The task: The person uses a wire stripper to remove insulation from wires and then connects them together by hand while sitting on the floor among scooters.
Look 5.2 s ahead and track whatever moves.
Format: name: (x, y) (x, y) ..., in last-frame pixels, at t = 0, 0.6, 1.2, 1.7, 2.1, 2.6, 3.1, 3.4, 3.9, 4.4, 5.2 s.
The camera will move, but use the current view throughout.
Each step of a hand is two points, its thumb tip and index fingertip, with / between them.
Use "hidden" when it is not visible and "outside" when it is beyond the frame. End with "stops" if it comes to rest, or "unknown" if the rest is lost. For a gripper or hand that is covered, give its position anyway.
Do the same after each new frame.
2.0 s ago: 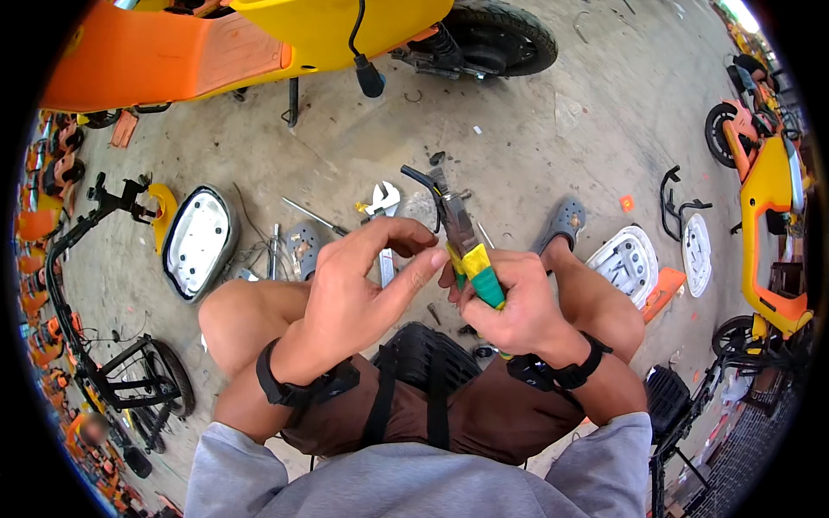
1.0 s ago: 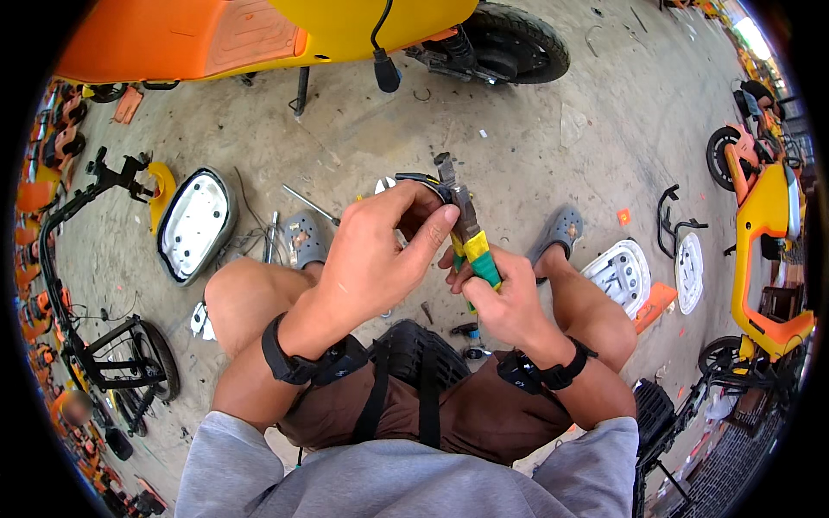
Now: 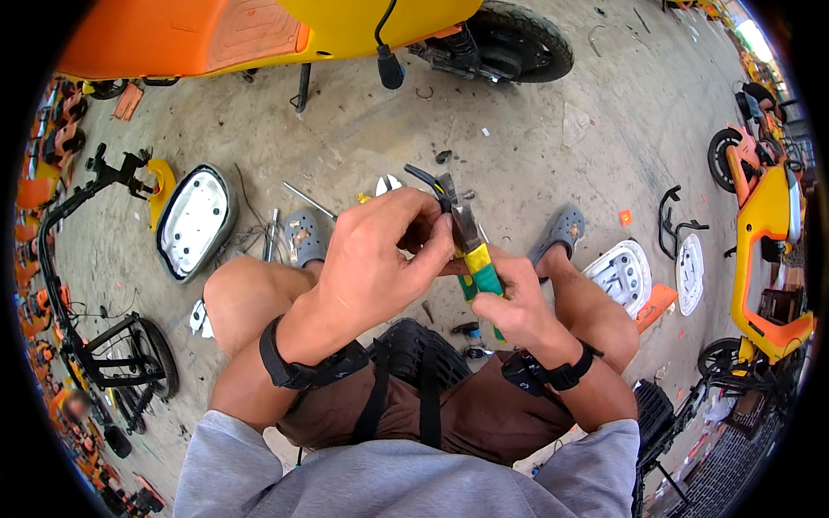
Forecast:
short black cable sheath: (431, 183) (427, 179) (443, 191) (452, 184) (454, 181) (446, 186) (432, 195) (431, 194) (417, 191) (416, 183) (417, 196)
thin yellow wire: hidden (458, 200) (454, 198) (462, 195) (464, 189) hidden hidden hidden hidden (427, 189) (424, 201)
left hand: (446, 226)/(435, 218) (447, 221)/(436, 212) (446, 240)/(443, 228) (377, 178)/(365, 159) (414, 194)/(416, 175) (441, 233)/(434, 224) (429, 244)/(421, 238) (429, 242)/(423, 236) (430, 233)/(415, 226) (433, 219)/(421, 215) (416, 227)/(410, 209)
right hand: (480, 303)/(445, 242) (486, 311)/(442, 250) (484, 310)/(443, 258) (493, 315)/(441, 288) (498, 315)/(441, 294) (487, 324)/(434, 282) (458, 309)/(442, 291) (449, 293)/(455, 295) (446, 273)/(457, 271) (448, 262)/(458, 242) (453, 261)/(463, 250)

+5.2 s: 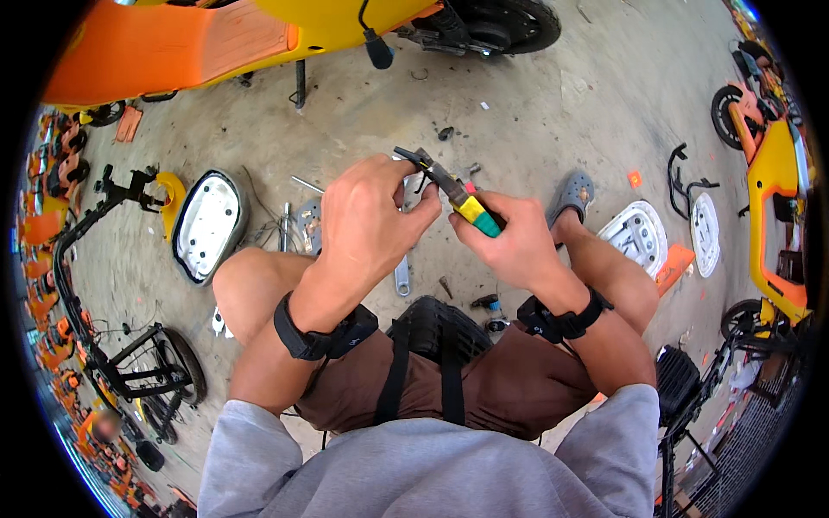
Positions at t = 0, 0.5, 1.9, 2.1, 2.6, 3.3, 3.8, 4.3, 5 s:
pliers with green and yellow handles: (466, 205) (471, 197) (483, 214) (471, 234) (456, 250) stops
short black cable sheath: (417, 162) (421, 167) (381, 162) (409, 175) (439, 196) (470, 200) (473, 213) (470, 234) (475, 205)
thin yellow wire: (425, 166) hidden (408, 158) (436, 169) (458, 198) (475, 184) hidden hidden hidden
left hand: (419, 190)/(411, 174) (410, 191)/(409, 188) (353, 146)/(359, 150) (373, 150)/(386, 154) (410, 176)/(417, 172) (458, 216)/(459, 199) (450, 226)/(464, 202) (446, 239)/(458, 228) (440, 218)/(456, 198)
right hand: (460, 222)/(469, 211) (463, 219)/(469, 183) (484, 219)/(485, 205) (475, 246)/(475, 232) (481, 205)/(465, 184) (485, 212)/(489, 188) (490, 226)/(490, 219) (485, 252)/(489, 244) (472, 236)/(464, 232)

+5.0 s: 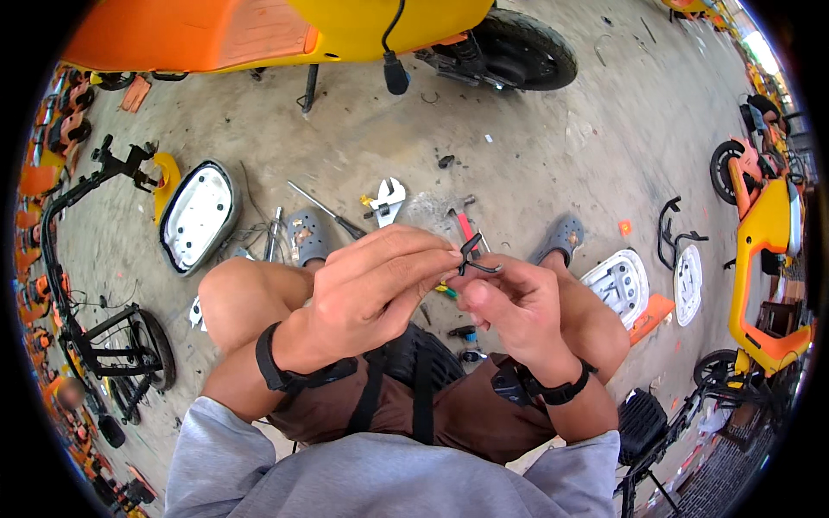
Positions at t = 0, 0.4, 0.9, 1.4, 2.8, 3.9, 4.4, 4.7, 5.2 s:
short black cable sheath: (470, 259) (465, 260) (466, 269) (476, 268) (476, 283) (493, 245) (514, 242) (521, 265) (532, 307)
thin yellow wire: hidden (429, 256) (439, 263) (440, 281) (431, 249) (458, 272) (465, 285) (454, 300) (468, 293)
left hand: (434, 267)/(453, 253) (438, 266)/(443, 256) (451, 269)/(459, 256) (446, 284)/(457, 263) (422, 231)/(434, 234) (451, 277)/(457, 267) (449, 270)/(443, 270) (452, 283)/(448, 280) (434, 291)/(458, 274)
right hand: (462, 289)/(455, 281) (455, 283)/(449, 287) (455, 287)/(452, 284) (484, 267)/(441, 292) (485, 295)/(461, 308) (499, 254)/(497, 247) (517, 263)/(518, 250) (489, 276)/(478, 254) (469, 302)/(476, 282)

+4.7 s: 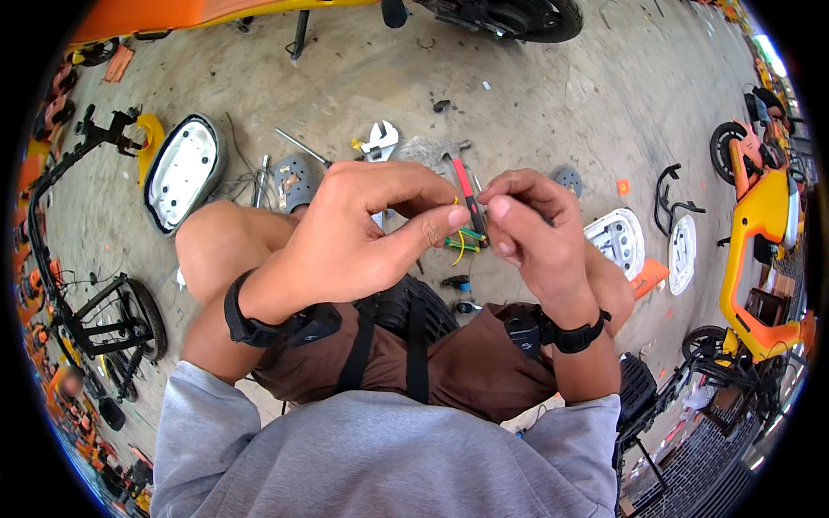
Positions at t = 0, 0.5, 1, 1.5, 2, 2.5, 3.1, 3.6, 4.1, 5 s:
short black cable sheath: (532, 199) (545, 245) (542, 243) hidden hidden hidden hidden hidden hidden hidden
thin yellow wire: (460, 233) (475, 226) (473, 230) (448, 176) (412, 180) (453, 177) (457, 194) (457, 181) (451, 193) (444, 222)
left hand: (458, 212)/(453, 210) (435, 224)/(465, 203) (438, 235)/(464, 211) (433, 185)/(438, 171) (413, 161)/(424, 160) (441, 146)/(455, 168) (446, 162)/(446, 192) (446, 175)/(455, 170) (440, 189)/(451, 176) (441, 238)/(437, 237)
right hand: (497, 209)/(485, 185) (475, 238)/(484, 214) (471, 247)/(483, 219) (475, 182)/(461, 196) (481, 142)/(472, 141) (466, 211)/(470, 172) (460, 224)/(474, 192) (491, 202)/(496, 185) (473, 219)/(479, 202) (473, 228)/(482, 225)

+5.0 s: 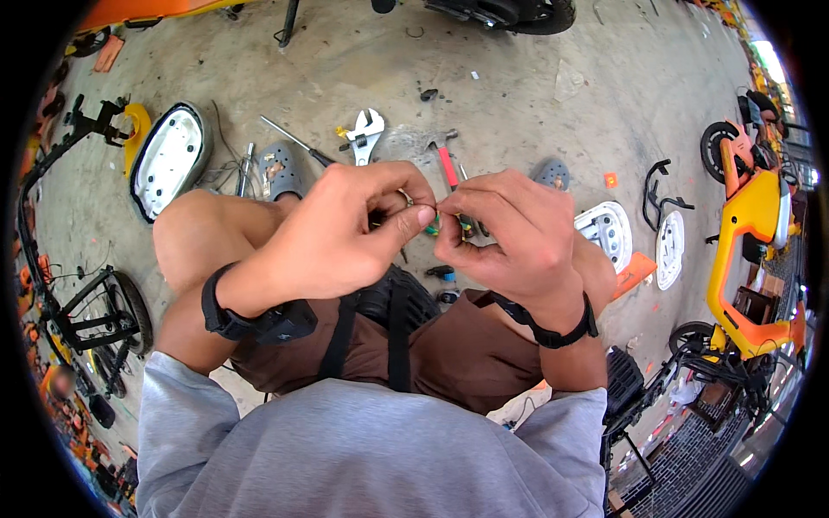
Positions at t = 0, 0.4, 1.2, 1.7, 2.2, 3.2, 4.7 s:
thin yellow wire: (425, 205) (438, 217) (451, 213) (388, 211) (371, 205) (386, 217) (387, 221)
left hand: (422, 221)/(418, 220) (427, 222)/(427, 225) (435, 207)/(426, 231) (419, 220)/(413, 228) (407, 213)/(398, 219) (414, 236)/(407, 238) (417, 244)/(408, 251)
right hand: (455, 211)/(464, 207) (451, 218)/(463, 211) (453, 228)/(459, 208) (443, 224)/(450, 218) (459, 201)/(466, 194) (443, 238)/(442, 225) (435, 252)/(441, 237)

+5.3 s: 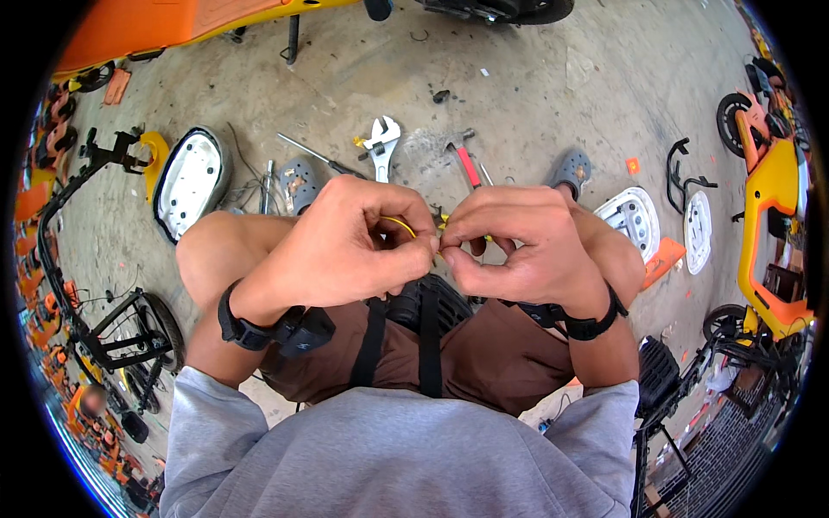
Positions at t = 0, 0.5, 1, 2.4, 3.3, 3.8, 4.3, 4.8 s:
thin yellow wire: (403, 227) (404, 230) (418, 236) (457, 211) (454, 215) (465, 196) (465, 188) (463, 189)
left hand: (431, 245)/(423, 255) (427, 252)/(426, 252) (429, 245)/(427, 242) (438, 224)/(446, 214) (443, 212)/(449, 220) (443, 201)/(453, 221) (448, 204)/(441, 199) (455, 206)/(451, 209)
right hand: (453, 256)/(452, 243) (455, 257)/(455, 245) (453, 248)/(458, 237) (464, 218)/(470, 203) (466, 219)/(463, 203) (469, 208)/(462, 185) (466, 193)/(463, 190) (461, 197)/(456, 187)

